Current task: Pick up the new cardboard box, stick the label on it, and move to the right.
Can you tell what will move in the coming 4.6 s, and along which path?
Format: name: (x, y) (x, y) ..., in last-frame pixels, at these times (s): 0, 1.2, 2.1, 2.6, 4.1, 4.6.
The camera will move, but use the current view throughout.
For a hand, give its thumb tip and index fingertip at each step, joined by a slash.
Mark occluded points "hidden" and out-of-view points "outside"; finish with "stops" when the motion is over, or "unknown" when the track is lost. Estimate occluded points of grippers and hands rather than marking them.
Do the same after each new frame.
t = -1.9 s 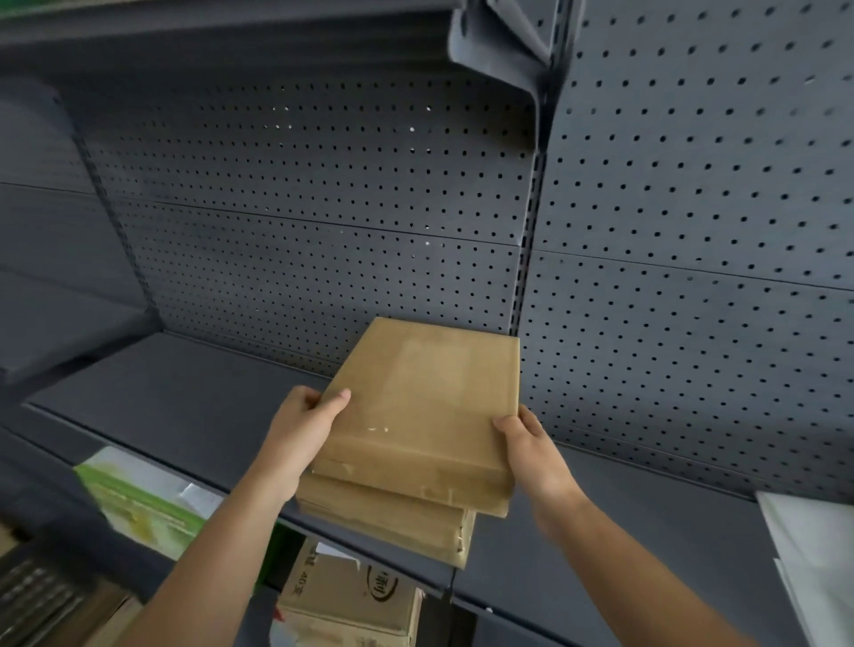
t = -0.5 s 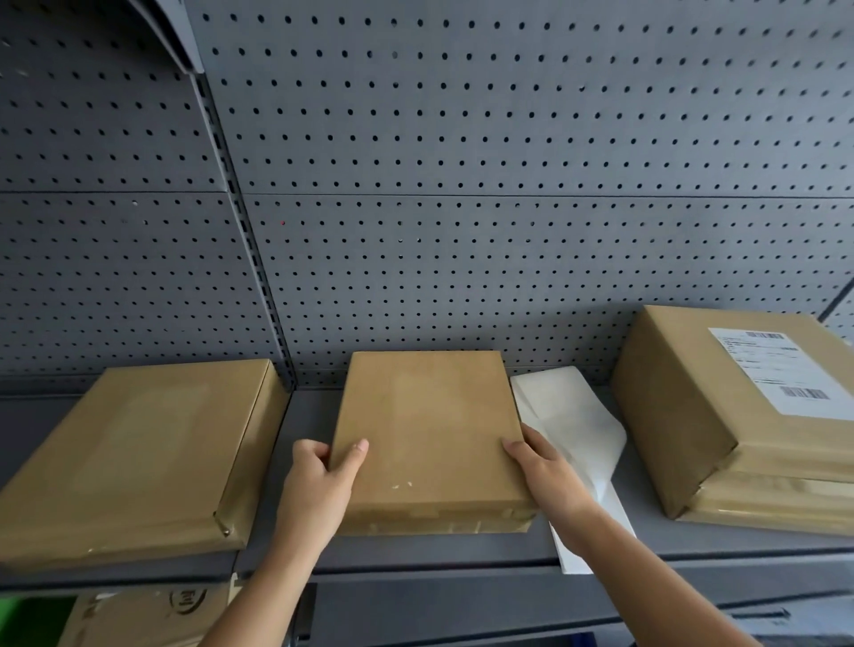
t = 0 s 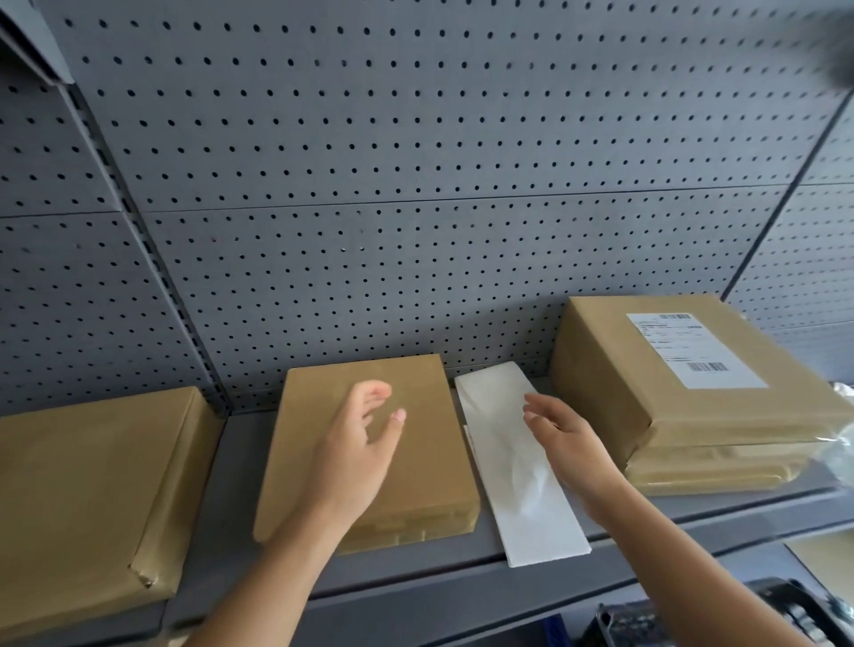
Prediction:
white label backing strip: (520, 467) (527, 462) (534, 480) (519, 493) (551, 484) (538, 478)
left hand: (397, 411)/(391, 389) (498, 403)/(504, 411) (481, 380)/(486, 384) (490, 385)/(499, 390) (521, 364)/(528, 385) (521, 384)/(529, 393)
right hand: (529, 414)/(524, 395) (540, 405)/(539, 377) (579, 477)/(567, 461) (499, 390)/(495, 376) (523, 357)/(519, 356) (565, 361)/(559, 365)

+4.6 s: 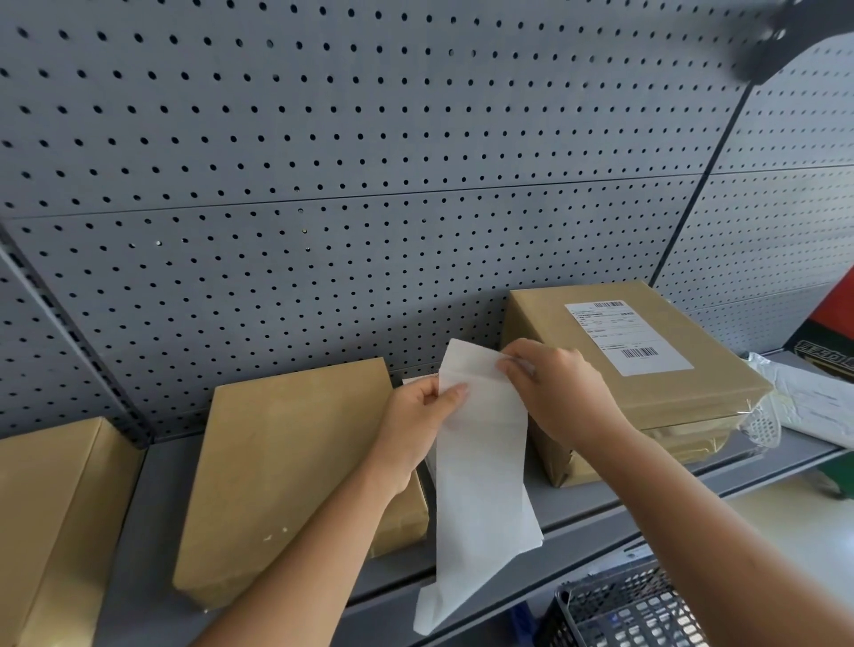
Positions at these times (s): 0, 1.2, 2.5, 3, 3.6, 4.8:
white label backing strip: (480, 487) (487, 494) (462, 503) stops
white barcode shipping label: (480, 371) (488, 336) (382, 369) (320, 439) (299, 447) (298, 453)
left hand: (464, 385)/(474, 393) (468, 398)/(475, 385) (341, 365)/(347, 365) (288, 411)/(276, 384) (271, 421)/(256, 403) (291, 431)/(291, 395)
right hand: (506, 359)/(500, 363) (523, 302)/(515, 300) (416, 394)/(395, 371) (364, 402)/(356, 398) (328, 411)/(326, 413) (300, 431)/(297, 403)

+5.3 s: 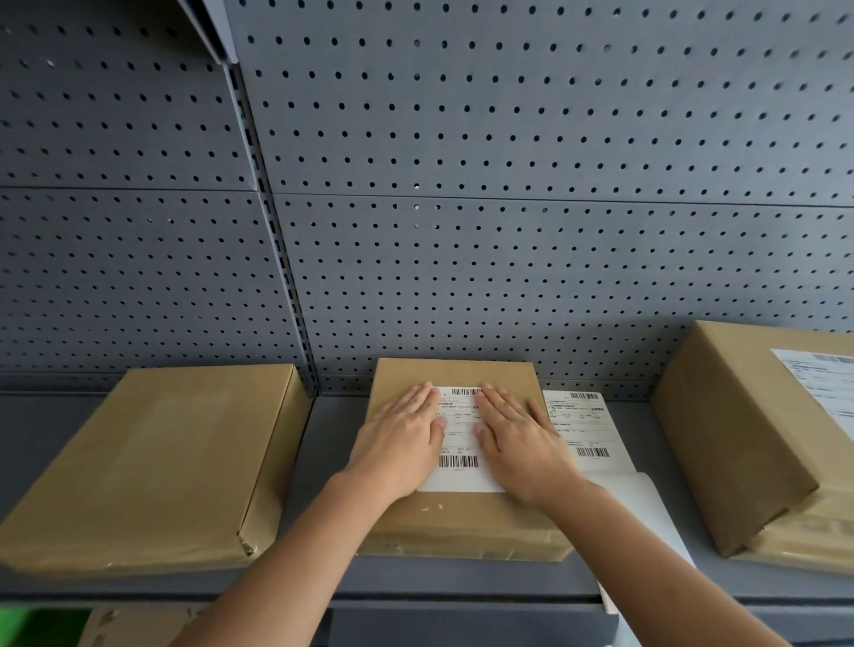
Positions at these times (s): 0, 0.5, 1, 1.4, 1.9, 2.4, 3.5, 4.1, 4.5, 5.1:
brown cardboard box: (458, 454) (458, 454) (458, 454) (458, 454) (458, 454) (456, 455) outside outside outside outside
white barcode shipping label: (459, 439) (454, 436) (456, 442) (456, 442) (456, 442) (454, 438) outside outside outside outside
left hand: (441, 410)/(433, 373) (451, 454)/(445, 408) (429, 463)/(418, 413) (449, 506)/(445, 445) (371, 468)/(340, 437) (394, 461)/(391, 451) outside/(844, 371) outside/(801, 359) (737, 293)/(681, 291) (296, 338)/(281, 339)
right hand: (480, 421)/(480, 386) (459, 455)/(457, 411) (501, 465)/(509, 421) (467, 515)/(462, 458) (544, 493)/(565, 447) (519, 461)/(529, 451) outside outside outside (492, 320)/(492, 295)

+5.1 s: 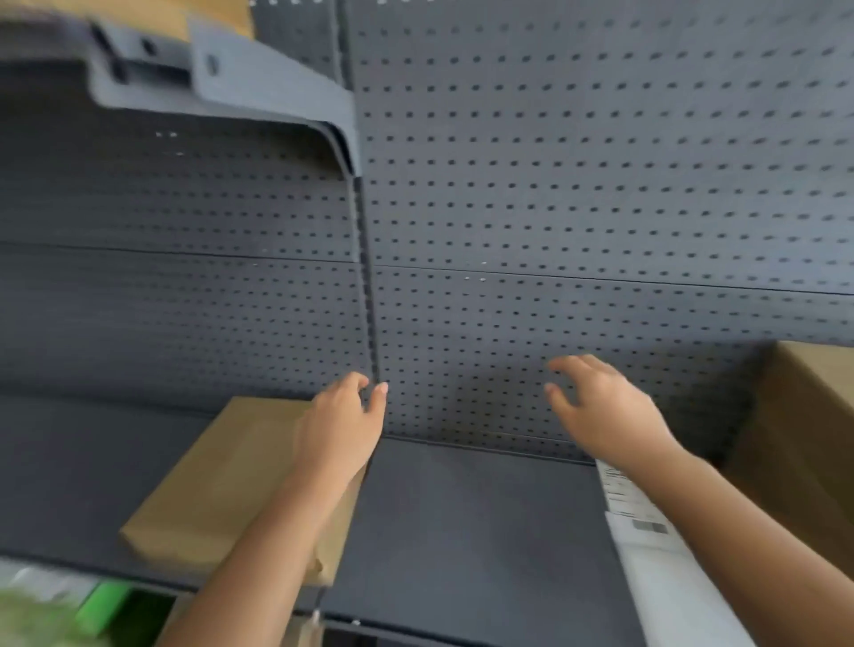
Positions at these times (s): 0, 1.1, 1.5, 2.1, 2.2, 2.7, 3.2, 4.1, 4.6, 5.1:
brown cardboard box: (247, 483) (271, 483) (417, 491) (522, 511) (521, 510) (530, 510) stops
white label backing strip: (674, 587) (674, 587) (674, 587) (674, 587) (674, 587) (674, 587) outside (764, 623) outside outside
white barcode shipping label: (634, 503) (634, 503) (634, 503) (634, 503) (634, 503) (634, 503) (634, 503) (697, 479) (667, 509) (683, 539)
left hand: (381, 381)/(367, 381) (216, 466)/(209, 482) (364, 461)/(347, 485) (447, 478)/(426, 509) (447, 480)/(425, 511) (478, 466)/(456, 446) (666, 507)/(671, 498) (667, 469)/(692, 508) (667, 477)/(683, 482) (681, 515)/(695, 487)
right hand: (549, 380)/(550, 358) (349, 468)/(370, 453) (497, 480)/(512, 468) (585, 509)/(585, 491) (582, 509)/(583, 491) (659, 514)/(654, 483) (694, 590)/(688, 536) (761, 490)/(750, 477) (736, 604)/(717, 581) (729, 522)/(719, 498)

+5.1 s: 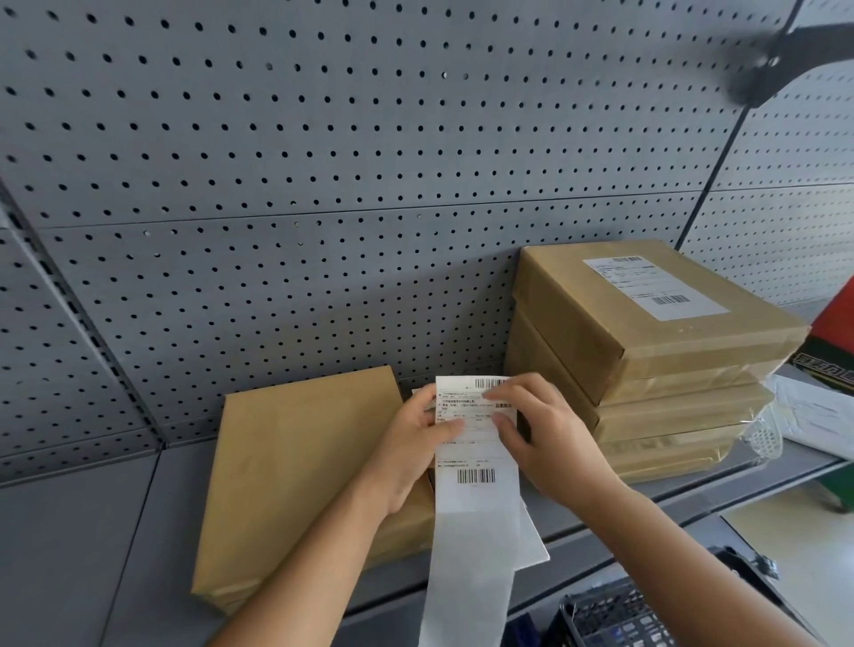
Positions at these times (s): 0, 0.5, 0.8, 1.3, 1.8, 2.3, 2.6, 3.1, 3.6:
white label backing strip: (475, 547) (485, 552) (509, 552) (483, 564) (499, 562) (477, 569) (496, 555) (484, 565) (479, 558)
white barcode shipping label: (475, 438) (479, 447) (486, 452) (480, 465) (481, 460) (475, 470) (475, 463) (477, 467) (474, 457)
left hand: (463, 421)/(471, 393) (446, 390)/(474, 402) (450, 388)/(468, 402) (457, 398)/(465, 406) (453, 400)/(459, 410) (453, 397)/(464, 409) (451, 400)/(461, 409) (449, 400)/(459, 412) (444, 391)/(460, 411)
right hand: (495, 414)/(488, 396) (477, 395)/(464, 383) (481, 404)/(467, 392) (482, 408)/(469, 401) (480, 405)/(462, 402) (472, 413)/(457, 401) (469, 409)/(458, 407) (468, 418)/(458, 395) (482, 403)/(474, 406)

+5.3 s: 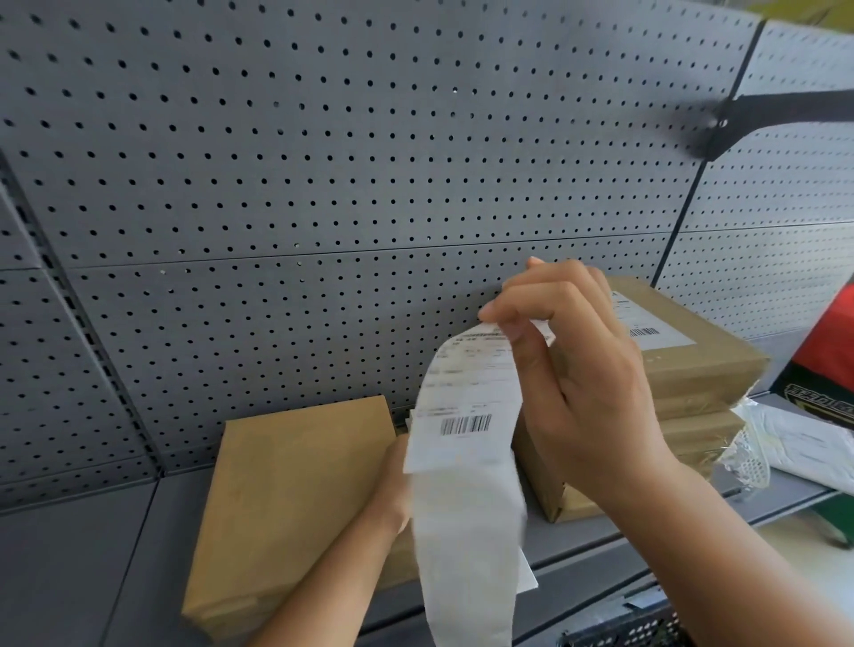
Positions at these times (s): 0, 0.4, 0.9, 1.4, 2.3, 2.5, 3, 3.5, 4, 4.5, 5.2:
white label backing strip: (467, 547) (464, 481) stops
white barcode shipping label: (467, 396) (443, 401) (367, 421) (286, 446) (311, 480) (311, 481) (301, 486) (309, 483) (300, 479) (302, 483) (298, 486)
left hand: (467, 467)/(455, 475) (421, 448)/(424, 461) (339, 397)/(353, 396) (247, 428)/(258, 425) (283, 471)/(272, 453) (283, 472)/(262, 449) (292, 460)/(292, 425) (268, 459)/(266, 423) (297, 488)/(295, 444) (293, 513)/(287, 463) (233, 545)/(209, 496)
right hand: (519, 318)/(495, 318) (481, 314)/(457, 310) (372, 345)/(348, 332) (325, 417)/(314, 419) (342, 451)/(341, 425) (343, 455)/(342, 430) (302, 464)/(303, 436) (334, 451)/(342, 420) (296, 489)/(307, 443) (319, 503)/(331, 452) (372, 520)/(394, 462)

